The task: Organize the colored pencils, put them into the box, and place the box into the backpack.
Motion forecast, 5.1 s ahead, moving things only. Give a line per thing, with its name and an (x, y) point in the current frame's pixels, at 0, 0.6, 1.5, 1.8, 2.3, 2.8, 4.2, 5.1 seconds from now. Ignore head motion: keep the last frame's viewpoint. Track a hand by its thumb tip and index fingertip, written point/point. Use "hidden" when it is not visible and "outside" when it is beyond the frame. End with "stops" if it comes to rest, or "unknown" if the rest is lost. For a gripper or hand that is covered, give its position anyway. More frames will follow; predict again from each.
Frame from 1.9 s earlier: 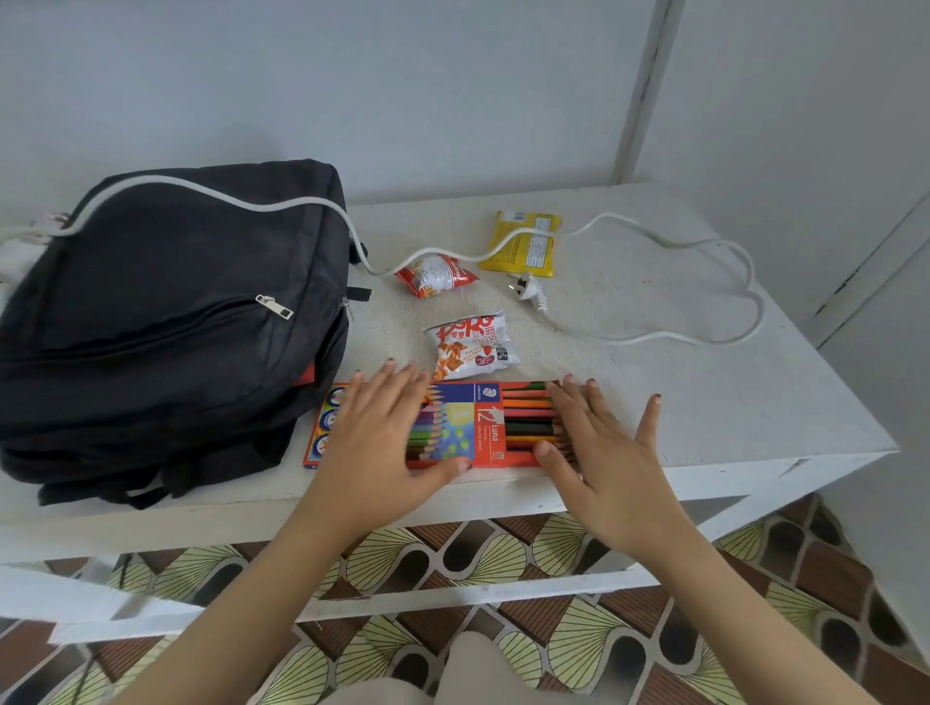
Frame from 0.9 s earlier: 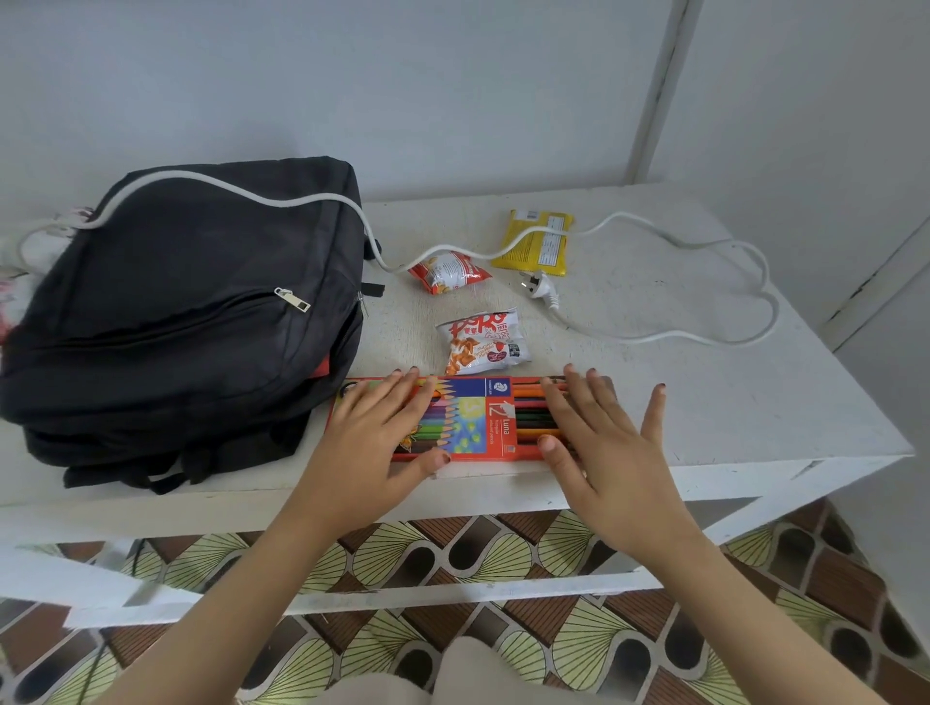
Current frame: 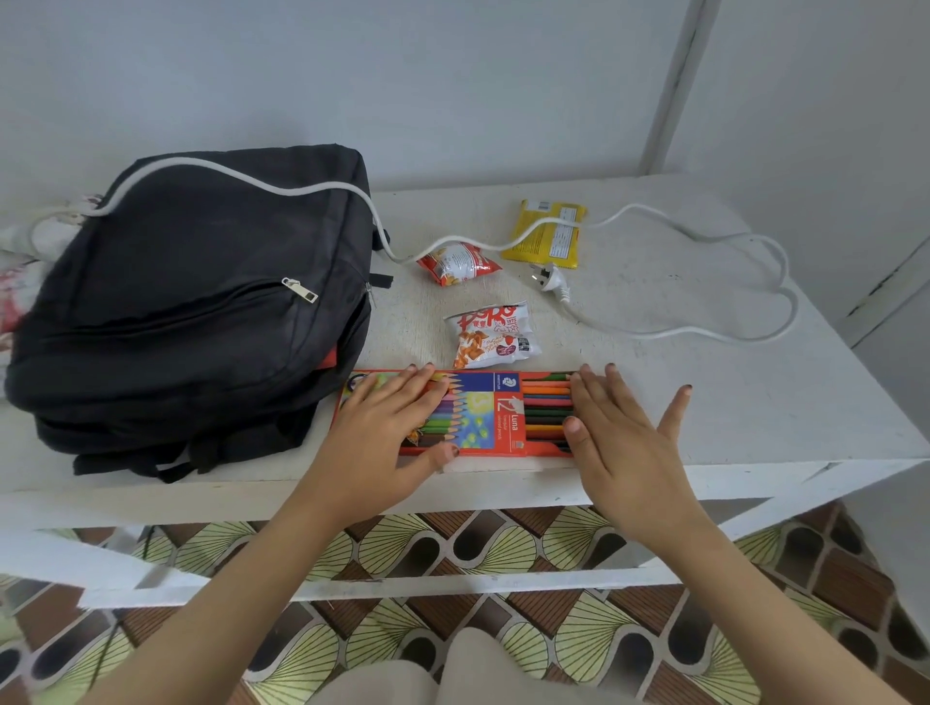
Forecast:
left hand: (458, 439)/(446, 374) (458, 438)/(446, 375) (457, 438)/(445, 376) (487, 456)/(495, 378) (507, 456)/(518, 390) (508, 455)/(519, 388) (482, 454)/(493, 375) (461, 467)/(457, 340)
right hand: (571, 418)/(570, 369) (572, 402)/(567, 374) (586, 423)/(557, 389) (571, 460)/(557, 411) (563, 462)/(546, 411) (551, 471)/(535, 404) (529, 463)/(547, 345) (495, 474)/(497, 373)

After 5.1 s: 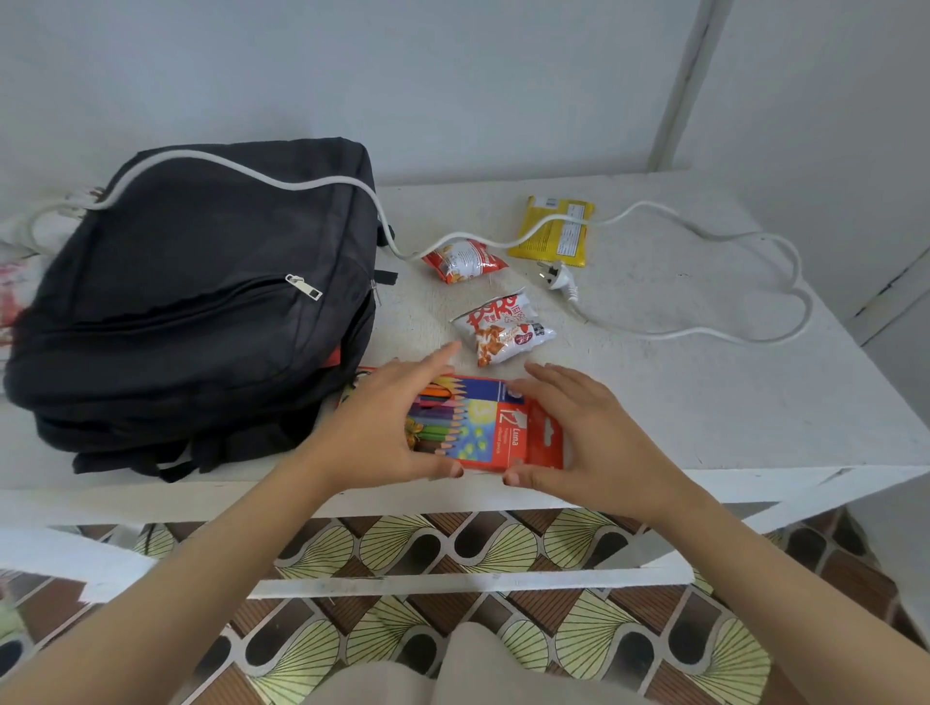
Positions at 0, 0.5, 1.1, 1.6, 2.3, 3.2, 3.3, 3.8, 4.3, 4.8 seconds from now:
red colored pencil box: (453, 419) (470, 432) (371, 318) (342, 283) (336, 307) (222, 306) (199, 310) (217, 276) (201, 266) (193, 259)
black backpack: (199, 304) (199, 304) (199, 300) (212, 304) (226, 309) (238, 316) (237, 315) (224, 312) stops
left hand: (468, 469)/(464, 340) (476, 462)/(459, 312) (176, 403)/(194, 376) (212, 311)/(190, 210) (192, 232)/(217, 209) (149, 185)/(179, 128) (149, 184)/(179, 128) (128, 144)/(161, 104) (126, 149)/(158, 108) (124, 157)/(156, 116)
right hand: (502, 477)/(505, 373) (508, 489)/(498, 392) (429, 385)/(426, 329) (375, 352)/(395, 304) (325, 365)/(393, 324) (204, 377)/(290, 319) (189, 384)/(270, 321) (188, 312)/(282, 281) (196, 319)/(270, 274) (160, 305)/(243, 303)

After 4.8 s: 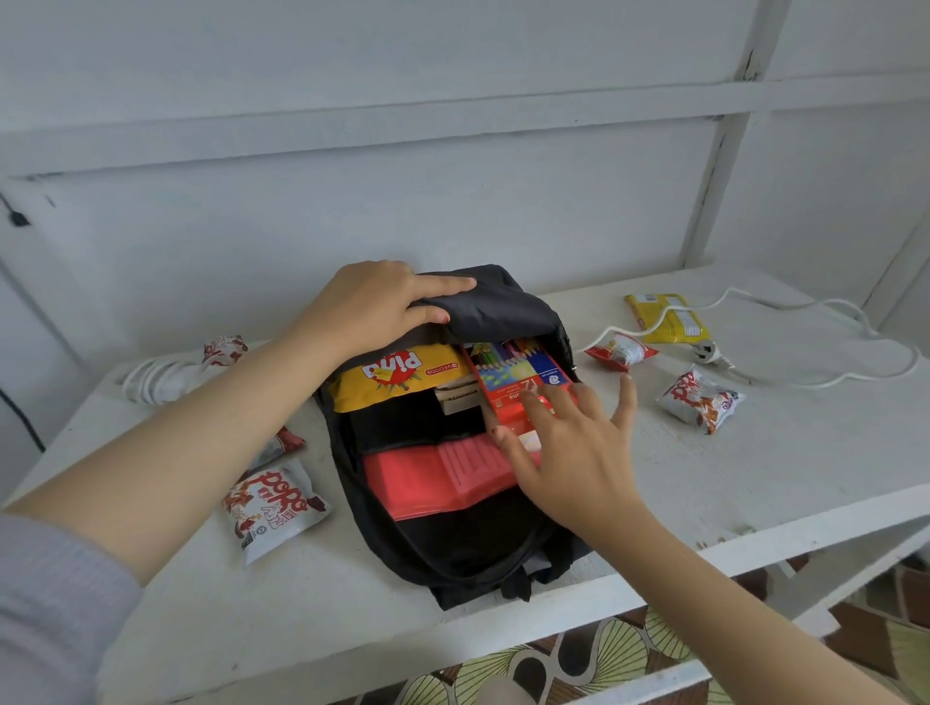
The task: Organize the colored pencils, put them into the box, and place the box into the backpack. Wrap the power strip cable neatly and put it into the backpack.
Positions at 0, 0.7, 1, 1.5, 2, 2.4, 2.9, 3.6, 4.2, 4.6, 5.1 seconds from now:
red colored pencil box: (516, 375) (512, 369) (497, 361) (499, 357) (500, 351) (510, 350) hidden hidden hidden hidden hidden
black backpack: (453, 433) (458, 434) (458, 433) (458, 433) (457, 427) (455, 428) (468, 423) (448, 399) stops
white power strip with cable: (170, 379) (170, 379) (170, 379) (170, 379) (170, 379) (170, 379) (170, 379) (204, 392) (221, 398) (175, 303) (199, 259)
left hand: (447, 301)/(474, 268) (447, 300)/(474, 265) (446, 298)/(473, 265) (444, 297)/(474, 265) (446, 285)/(471, 253) (451, 303)/(477, 268) (431, 417)/(423, 376) (126, 393)/(147, 354) (176, 409)/(180, 357) (169, 328)/(151, 302) (163, 283)/(112, 224)
right hand: (499, 420)/(527, 409) (525, 408)/(528, 413) (496, 382)/(495, 383) (476, 392)/(485, 359) (473, 384)/(486, 349) (485, 408)/(489, 405) (462, 370)/(449, 384) (264, 353)/(279, 360) (265, 335)/(293, 341) (282, 267)/(303, 279) (308, 316)/(303, 326)

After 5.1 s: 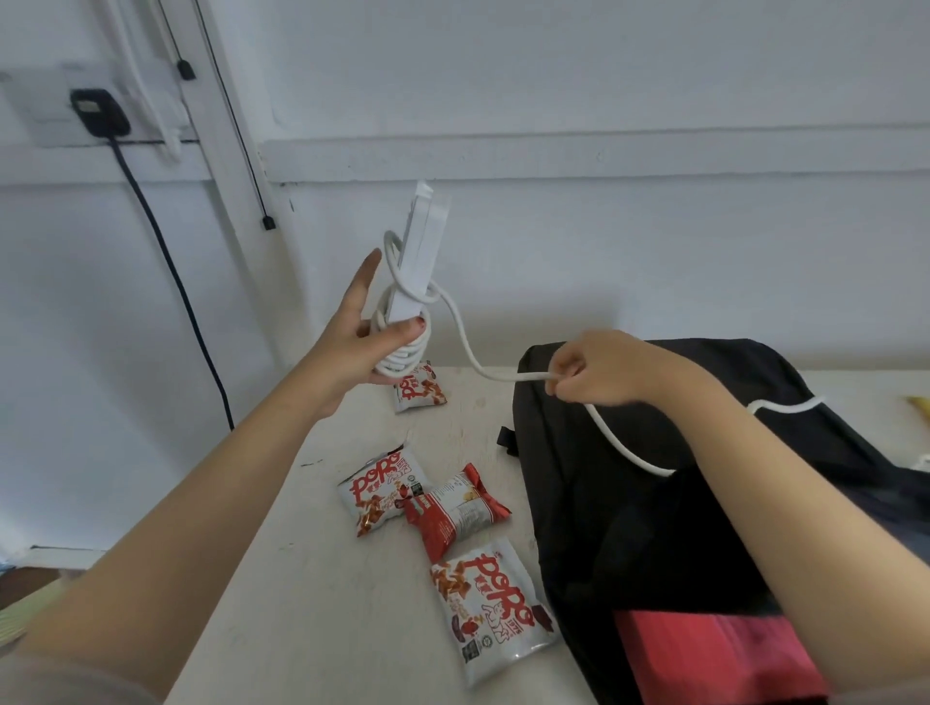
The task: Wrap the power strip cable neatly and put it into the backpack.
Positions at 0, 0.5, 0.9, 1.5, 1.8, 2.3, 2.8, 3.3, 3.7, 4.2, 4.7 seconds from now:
white power strip with cable: (413, 279) (480, 280) (514, 321) (432, 247) (431, 267) (429, 280) (444, 288) (438, 282) (467, 280) (533, 276) (857, 298)
left hand: (424, 325)/(380, 252) (478, 333)/(398, 217) (471, 381)/(397, 221) (438, 322)/(356, 234) (439, 334)/(390, 253) (440, 335)/(403, 292) (444, 327)/(416, 298) (437, 320)/(394, 251) (472, 325)/(430, 282) (519, 318)/(480, 275) (725, 369)/(700, 202)
right hand: (560, 383)/(546, 390) (464, 305)/(454, 274) (476, 349)/(463, 317) (465, 364)/(461, 363) (484, 379)/(489, 394) (485, 372)/(469, 310) (498, 378)/(486, 311) (533, 379)/(549, 403) (543, 398)/(572, 421) (659, 384)/(647, 383) (851, 219)/(791, 172)

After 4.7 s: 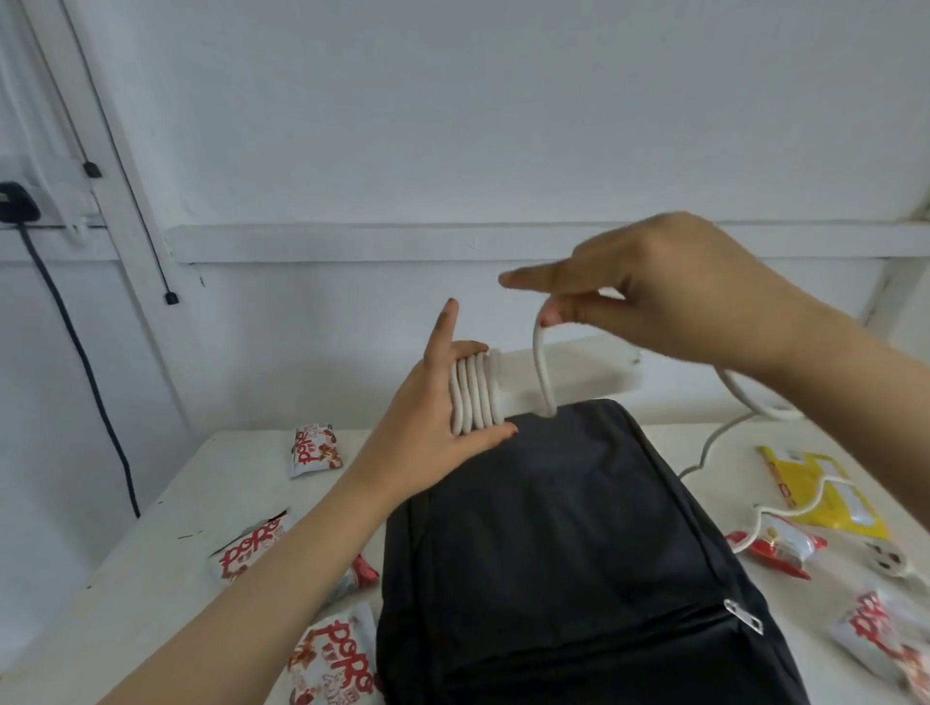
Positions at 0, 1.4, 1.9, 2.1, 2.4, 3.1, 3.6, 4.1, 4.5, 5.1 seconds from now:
white power strip with cable: (541, 379) (615, 331) (624, 325) (618, 335) (569, 315) (555, 317) (561, 332) (582, 374) (682, 383) (594, 350)
left hand: (519, 432)/(456, 302) (607, 391)/(583, 314) (599, 388)/(608, 322) (595, 394)/(596, 331) (570, 376)/(537, 308) (540, 353)/(494, 323) (540, 368)/(502, 336) (553, 410)/(508, 316) (640, 448)/(599, 324) (610, 404)/(538, 331)
right hand: (534, 321)/(494, 286) (642, 358)/(645, 412) (622, 367)/(614, 385) (621, 377)/(604, 388) (646, 397)/(660, 422) (672, 423)/(731, 448) (699, 422)/(701, 428) (701, 358)/(673, 368) (677, 272)/(673, 252) (625, 390)/(597, 373)

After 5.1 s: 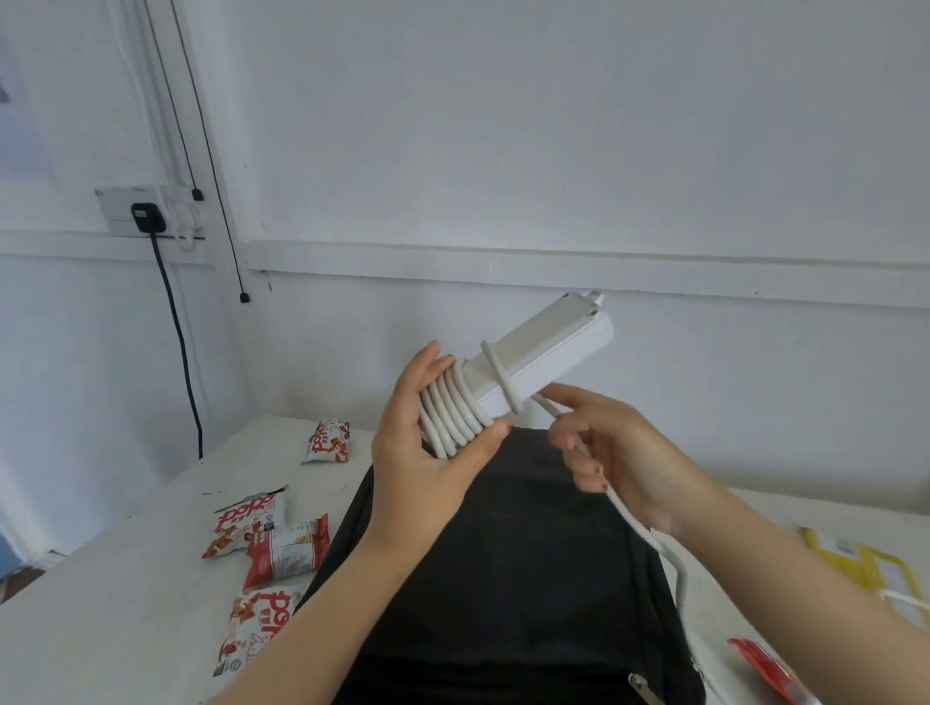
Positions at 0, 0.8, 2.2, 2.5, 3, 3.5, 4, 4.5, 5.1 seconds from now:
white power strip with cable: (513, 372) (550, 392) (545, 405) (633, 440) (527, 364) (564, 374) (560, 393) (503, 336) (533, 348)
left hand: (510, 426)/(446, 344) (536, 440)/(511, 374) (531, 447)/(486, 338) (586, 500)/(520, 356) (521, 414)/(464, 347) (561, 424)/(511, 342) (554, 430)/(525, 363) (504, 378)/(465, 319) (518, 389)/(494, 328)
right hand: (551, 418)/(528, 398) (522, 425)/(521, 424) (596, 354)/(585, 365) (623, 316)/(602, 301) (555, 403)/(536, 392) (545, 397)/(558, 423) (550, 406)/(547, 436) (568, 458)/(564, 474) (594, 457)/(635, 482)

